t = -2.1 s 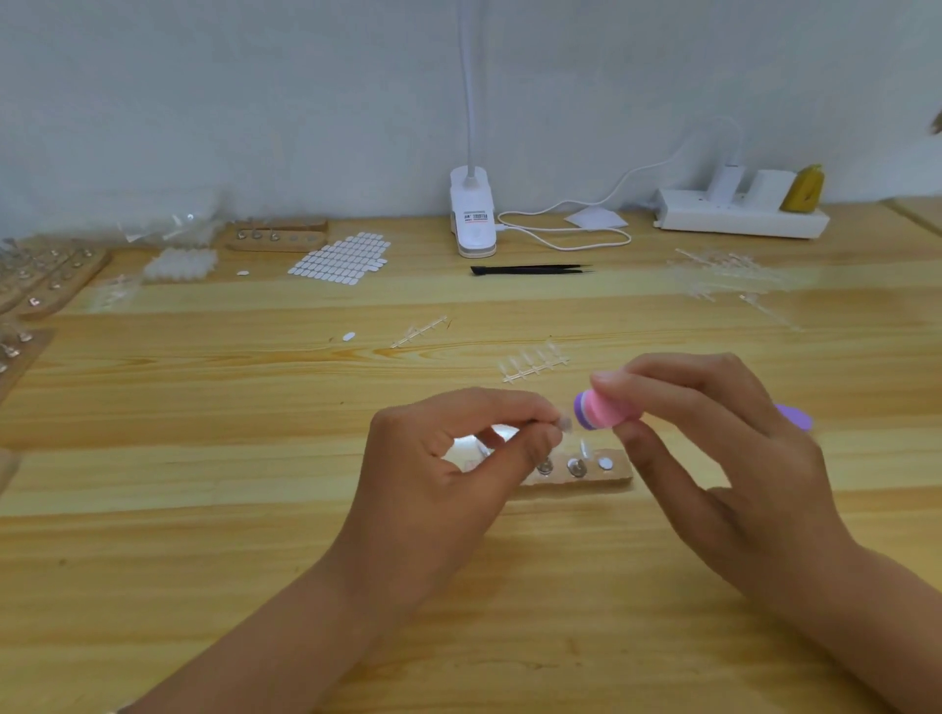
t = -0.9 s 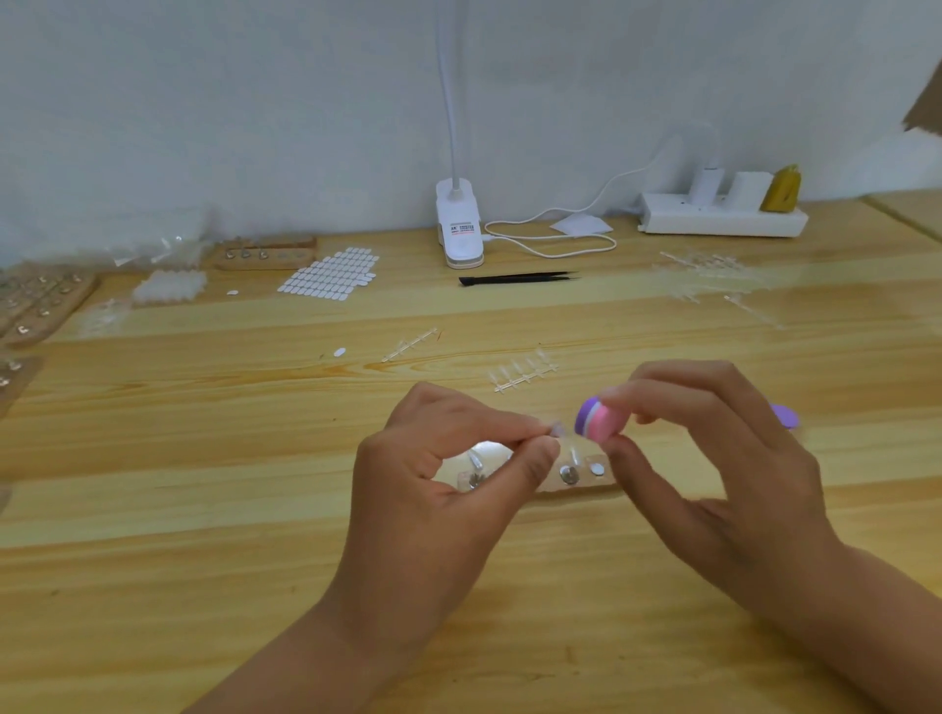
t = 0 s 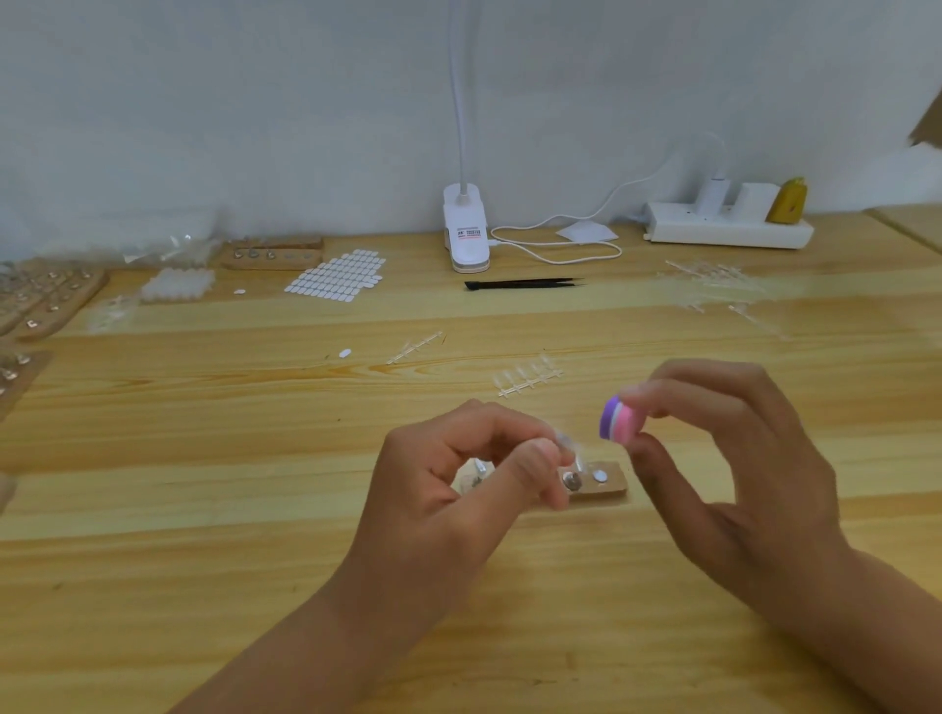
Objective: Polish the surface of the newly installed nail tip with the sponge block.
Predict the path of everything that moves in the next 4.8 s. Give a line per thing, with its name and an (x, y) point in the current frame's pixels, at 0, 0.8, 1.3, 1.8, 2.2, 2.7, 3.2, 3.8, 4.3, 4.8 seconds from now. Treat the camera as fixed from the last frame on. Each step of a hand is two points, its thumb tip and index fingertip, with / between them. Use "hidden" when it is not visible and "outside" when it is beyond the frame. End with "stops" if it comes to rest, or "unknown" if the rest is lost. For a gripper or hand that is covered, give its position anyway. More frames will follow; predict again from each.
pink and purple sponge block: (620, 421) (599, 459) (584, 484) (604, 454) (616, 441) (582, 488) (583, 470) (570, 487) (606, 453) (599, 443)
metal stand with clear nail tip: (564, 442) (575, 451) (575, 455) (575, 453) (543, 437) (569, 457) (559, 450) (564, 454) (567, 458) (561, 462)
left hand: (552, 448)/(569, 470) (559, 448)/(591, 469) (566, 442)/(596, 466) (568, 442)/(590, 469) (525, 426)/(543, 474) (559, 452)/(562, 517) (547, 451)/(551, 504) (551, 459)/(552, 513) (550, 452)/(553, 520) (548, 457)/(554, 523)
right hand: (640, 420)/(634, 377) (617, 445)/(606, 409) (600, 458)/(594, 427) (618, 441)/(614, 404) (631, 432)/(636, 391) (604, 465)/(589, 437) (601, 455)/(591, 420) (591, 464)/(583, 434) (615, 444)/(609, 410) (612, 439)/(603, 410)

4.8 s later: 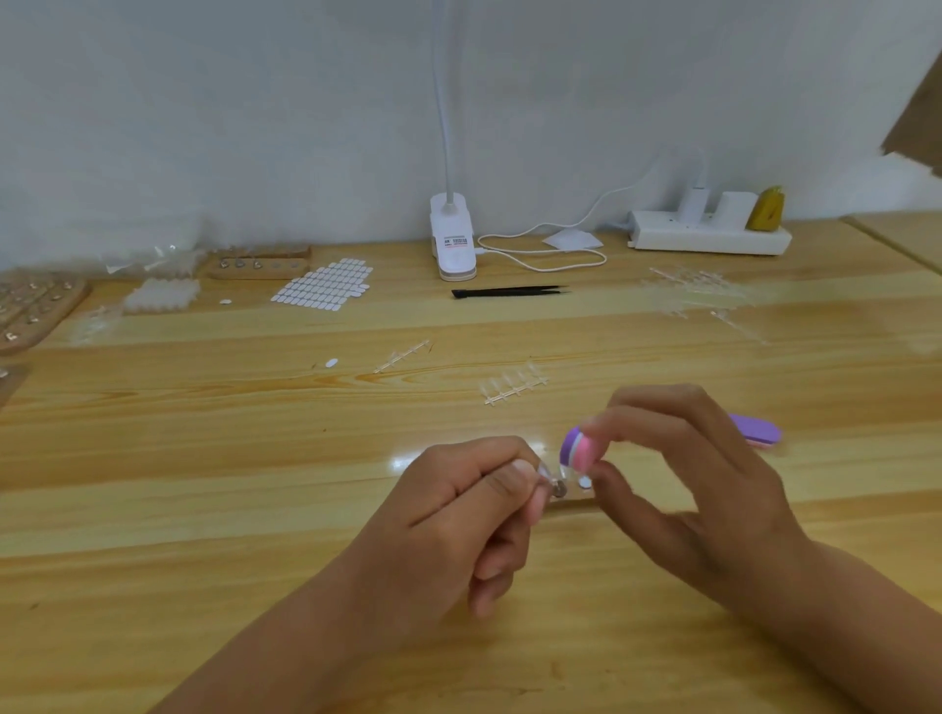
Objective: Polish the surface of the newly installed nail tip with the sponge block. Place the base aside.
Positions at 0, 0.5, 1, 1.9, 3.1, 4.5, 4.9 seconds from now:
pink and purple sponge block: (580, 450) (573, 458) (627, 410) stops
wooden base with metal nail stands: (568, 493) (568, 493) (568, 493) (528, 488) (937, 239) hidden hidden
metal stand with clear nail tip: (543, 470) (545, 463) (558, 461) (584, 470) hidden hidden hidden
left hand: (530, 465)/(536, 531) (537, 458)/(539, 524) (555, 459)/(570, 456) (529, 502)/(518, 484) (793, 320)/(796, 302) (104, 466)/(75, 418) (32, 435)/outside
right hand: (593, 446)/(584, 417) (590, 448)/(577, 417) (553, 479)/(544, 443) (583, 475)/(575, 458) (923, 257)/outside unknown

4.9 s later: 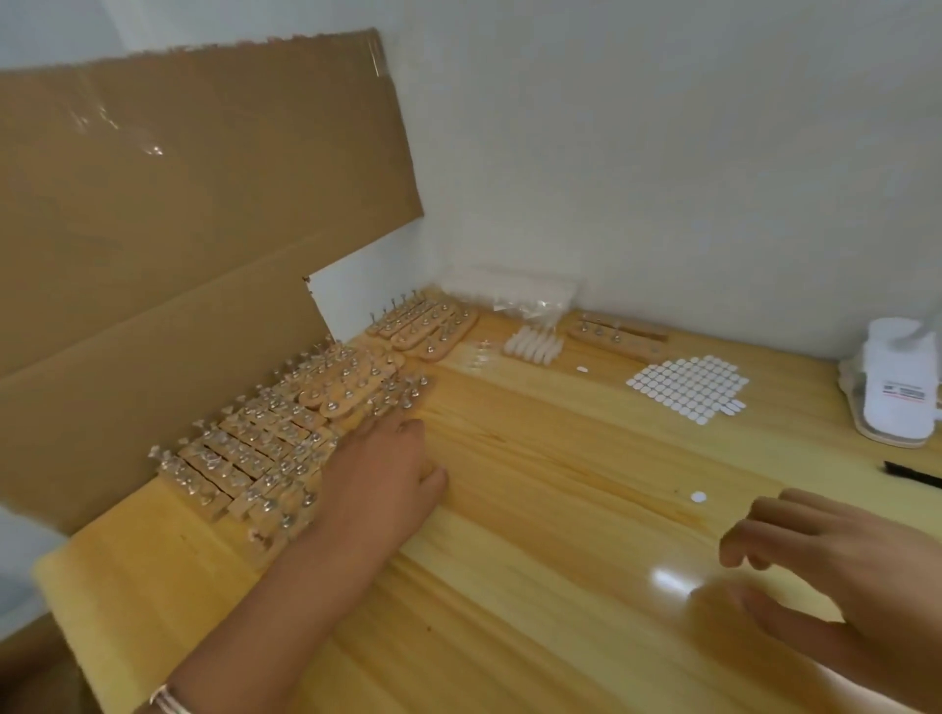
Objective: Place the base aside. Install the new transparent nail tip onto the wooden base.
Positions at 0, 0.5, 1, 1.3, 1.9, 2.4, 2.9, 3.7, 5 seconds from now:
wooden base with metal nail stands: (403, 397) (408, 395) (442, 406) (832, 705) outside outside outside outside outside
left hand: (445, 458)/(426, 425) (389, 421)/(385, 427) (428, 421)/(410, 409) (736, 682)/(716, 617) outside/(909, 688) outside outside outside outside
right hand: (707, 557)/(708, 566) (721, 608)/(722, 611) (803, 609)/(783, 587) outside (914, 519)/(847, 501) outside outside outside outside

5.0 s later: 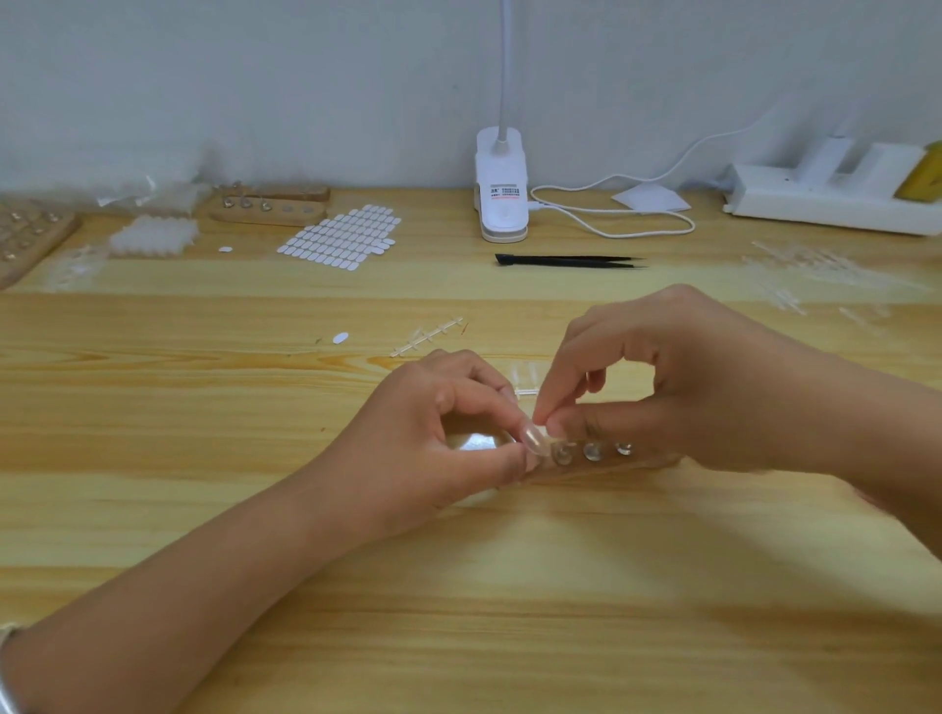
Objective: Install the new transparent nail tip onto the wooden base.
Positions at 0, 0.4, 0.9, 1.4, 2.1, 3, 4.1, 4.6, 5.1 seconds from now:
clear plastic nail tip strip: (527, 390) (527, 390) (561, 387) (550, 384) (554, 387) (554, 387) (554, 387) (554, 387) (539, 384)
transparent nail tip: hidden hidden hidden (555, 379) (572, 433) (566, 431) hidden hidden (567, 437)
left hand: (541, 466)/(546, 449) (539, 464)/(540, 450) (557, 473)/(551, 392) (561, 471)/(553, 386) (583, 458)/(565, 415) (582, 446)/(576, 435) (584, 453)/(583, 438) (587, 455)/(574, 444) (568, 449)/(518, 423)
right hand: (552, 437)/(545, 436) (534, 465)/(527, 454) (563, 389)/(554, 359) (553, 394)/(557, 386) (581, 430)/(576, 434) (554, 433)/(557, 436) (538, 436)/(567, 443) (559, 444)/(554, 446) (570, 358)/(559, 364)

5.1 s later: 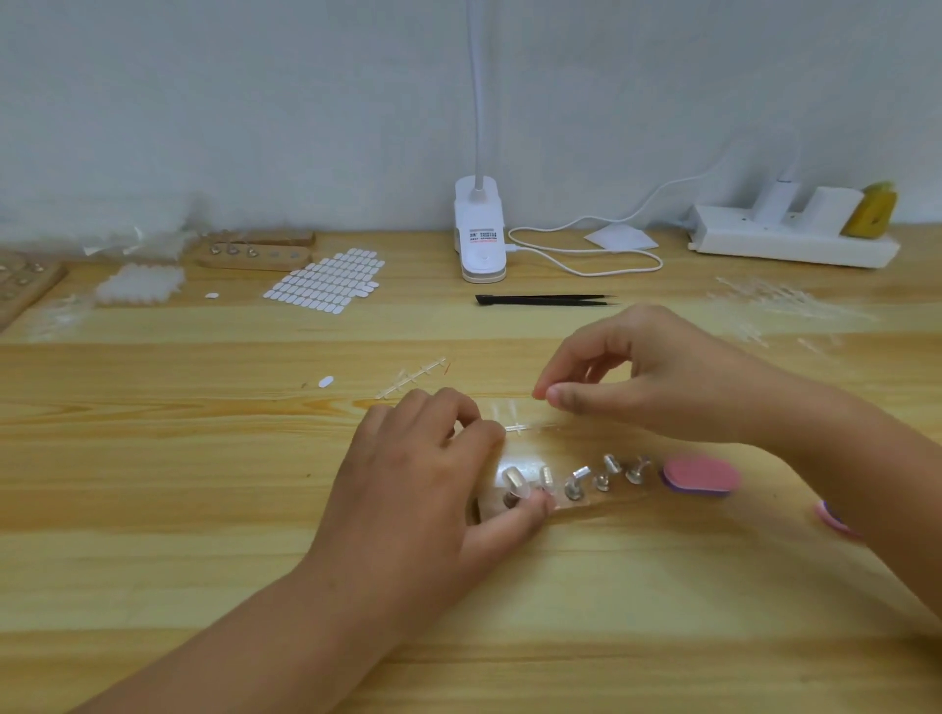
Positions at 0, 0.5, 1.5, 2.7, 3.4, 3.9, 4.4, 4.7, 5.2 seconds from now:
clear plastic nail tip strip: (517, 427) (517, 430) (566, 434) (566, 434) (566, 434) (549, 433) (532, 433) (534, 432) (556, 432)
transparent nail tip: hidden (523, 417) (599, 476) (576, 476) hidden hidden (577, 476) stops
transparent nail tip: hidden hidden hidden hidden hidden hidden (519, 419) (519, 420) (541, 437)
left hand: (547, 490)/(500, 463) (547, 490)/(508, 470) (597, 490)/(598, 474) (599, 493)/(574, 492) (599, 491)/(572, 492) (600, 495)/(566, 490) (560, 514)/(525, 473) (571, 514)/(538, 466) (570, 505)/(539, 460)
right hand: (548, 398)/(537, 404) (524, 424)/(523, 412) (595, 467)/(601, 472) (574, 471)/(590, 487) (584, 503)/(566, 493) (578, 506)/(564, 490) (543, 413)/(522, 408) (524, 411)/(514, 413) (535, 427)/(541, 429)

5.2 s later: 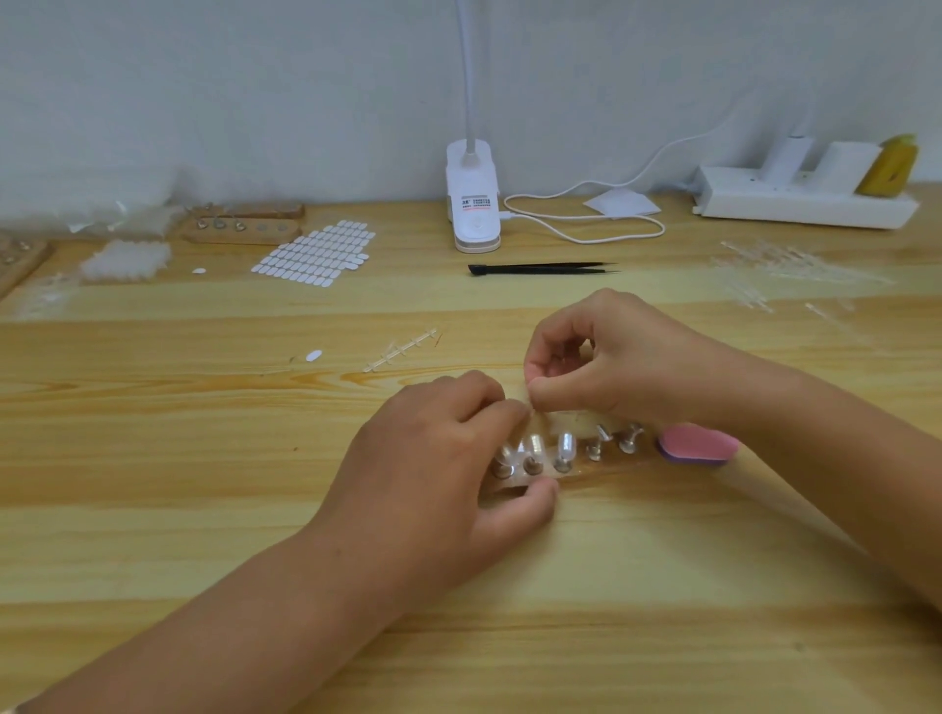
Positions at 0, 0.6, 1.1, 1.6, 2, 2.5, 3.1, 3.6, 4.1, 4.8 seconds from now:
clear plastic nail tip strip: (545, 400) (574, 398) (574, 398) (574, 398) (574, 398) (574, 398) (574, 398) (493, 402) stops
transparent nail tip: (533, 408) (623, 427) (605, 437) stops
left hand: (559, 475)/(530, 431) (617, 479)/(602, 438) (614, 457)/(610, 442) (629, 446)/(613, 450) (628, 450)/(610, 447) (625, 450)/(612, 445) (628, 480)/(612, 439) (521, 513)/(503, 422) (535, 516)/(508, 424) (505, 490)/(508, 422)
right hand: (527, 398)/(532, 399) (615, 438)/(610, 440) (597, 427)/(607, 441) (602, 434)/(611, 444) (590, 417)/(608, 427) (596, 423)/(617, 430) (583, 430)/(610, 444) (503, 393)/(490, 382) (500, 401)/(493, 396) (493, 415)/(486, 404)

